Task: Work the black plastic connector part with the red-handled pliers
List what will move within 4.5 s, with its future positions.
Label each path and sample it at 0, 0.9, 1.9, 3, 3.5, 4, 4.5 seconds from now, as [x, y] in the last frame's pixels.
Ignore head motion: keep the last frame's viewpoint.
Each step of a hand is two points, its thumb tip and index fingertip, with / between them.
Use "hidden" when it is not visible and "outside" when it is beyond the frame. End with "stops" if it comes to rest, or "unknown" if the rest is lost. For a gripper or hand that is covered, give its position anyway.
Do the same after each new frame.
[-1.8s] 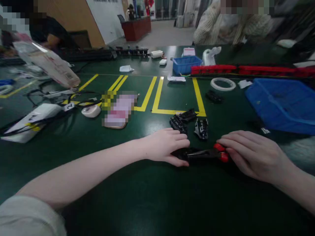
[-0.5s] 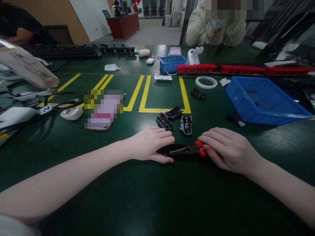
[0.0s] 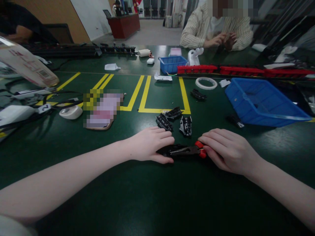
red-handled needle-nose pliers: [196, 150] [205, 143] [198, 148] [192, 150] stops
left hand: [173, 163]/[168, 148] [172, 161]/[169, 147] [173, 170]/[169, 148] [172, 163]/[168, 148] stops
right hand: [206, 146]/[200, 142] [215, 142]/[205, 137] [204, 150]/[200, 140] [200, 148]/[195, 142] [200, 150]/[196, 142] [200, 148]/[194, 143] [198, 149]/[193, 143]

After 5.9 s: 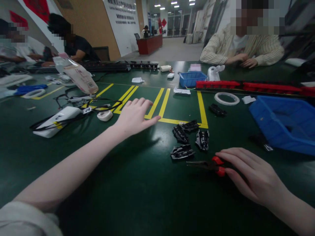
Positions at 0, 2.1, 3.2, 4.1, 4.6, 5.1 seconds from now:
red-handled needle-nose pliers: [214, 167] [215, 165] [211, 156] [212, 156] [211, 157] [213, 158]
black plastic connector part: [182, 153] [182, 153] [186, 156] [188, 156] [188, 157] [190, 158]
left hand: [161, 119]/[151, 108] [152, 150]/[152, 121] [190, 168]/[198, 153] [192, 167]/[197, 153] [192, 168]/[194, 154] [195, 170]/[189, 157]
right hand: [226, 169]/[217, 156] [218, 171]/[215, 154] [214, 157]/[213, 147] [216, 153]/[216, 152] [215, 153]/[216, 154] [218, 155]/[218, 155]

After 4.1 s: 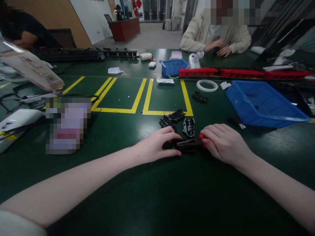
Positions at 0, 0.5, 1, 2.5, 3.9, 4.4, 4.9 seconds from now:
red-handled needle-nose pliers: [198, 141] [198, 142] [200, 143] [197, 147] stops
black plastic connector part: [176, 145] [177, 146] [179, 147] [177, 151] stops
left hand: [181, 155]/[184, 141] [181, 156]/[182, 142] [184, 157]/[178, 146] [182, 164]/[180, 145] [182, 162]/[175, 150] stops
right hand: [201, 138]/[201, 137] [201, 138]/[202, 138] [204, 139]/[203, 139] [201, 142]/[200, 142] stops

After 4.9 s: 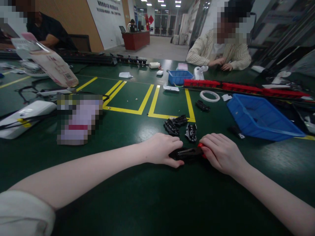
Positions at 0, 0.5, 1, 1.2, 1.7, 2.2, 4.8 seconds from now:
red-handled needle-nose pliers: [198, 151] [196, 151] [210, 146] [216, 145] [214, 147] [218, 148] hidden
black plastic connector part: [179, 155] [179, 154] [179, 155] [178, 155] [181, 154] [184, 156] [184, 162]
left hand: [182, 164]/[175, 152] [182, 163]/[176, 150] [183, 178]/[167, 153] [179, 179]/[163, 156] [174, 164]/[177, 152] [174, 158]/[181, 155] [183, 173]/[188, 153]
right hand: [201, 146]/[201, 148] [200, 147]/[199, 148] [214, 144]/[211, 141] [221, 144]/[217, 142] [216, 145]/[213, 139] [197, 159]/[190, 151] unknown

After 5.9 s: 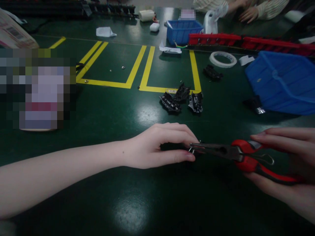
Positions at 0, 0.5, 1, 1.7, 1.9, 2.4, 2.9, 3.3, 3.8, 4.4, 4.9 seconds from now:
red-handled needle-nose pliers: [238, 154] [231, 160] [231, 162] [226, 162] [226, 161] [224, 162] [229, 155] [231, 144] [231, 140] [232, 157] [227, 158]
black plastic connector part: [192, 147] [196, 147] [188, 153] [187, 153] [187, 153] [185, 154] [184, 148] [180, 147] [179, 146] [174, 146] [176, 148]
left hand: [193, 161]/[206, 158] [193, 162]/[185, 170] [190, 178]/[211, 140] [192, 180]/[204, 140] [192, 180]/[204, 139] [193, 181]/[204, 141] [193, 175]/[196, 132] [185, 176]/[182, 128] [182, 159]/[186, 141] [181, 158]/[177, 145] [184, 163]/[180, 144]
right hand: [242, 164]/[250, 139] [235, 170]/[238, 148] [236, 173]/[237, 151] [234, 174]/[233, 151] [233, 173]/[233, 151] [233, 173]/[231, 152] [238, 168]/[239, 145] [237, 155]/[241, 135] [234, 153]/[238, 128] [235, 168]/[234, 145] [232, 169]/[227, 149]

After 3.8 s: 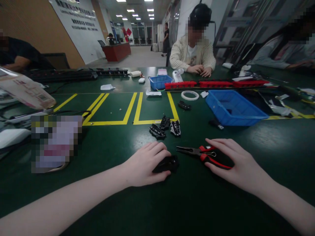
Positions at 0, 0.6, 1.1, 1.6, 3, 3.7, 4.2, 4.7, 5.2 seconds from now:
red-handled needle-nose pliers: [201, 153] [200, 164] [198, 166] [196, 167] [201, 159] [191, 145] [206, 163] [220, 180] [189, 153]
black plastic connector part: [166, 165] [163, 165] [165, 167] [163, 166] [166, 160] [164, 154] [165, 158] [162, 159] [164, 160]
left hand: [169, 175]/[172, 159] [169, 174]/[166, 164] [172, 178]/[168, 163] [171, 178]/[163, 165] [170, 171]/[173, 154] [168, 163]/[167, 147] [169, 167]/[171, 152] [166, 167]/[168, 154] [174, 175]/[164, 159]
right hand: [209, 163]/[205, 142] [207, 174]/[203, 156] [206, 175]/[201, 160] [205, 177]/[199, 160] [204, 159]/[197, 150] [193, 145]/[187, 140] unknown

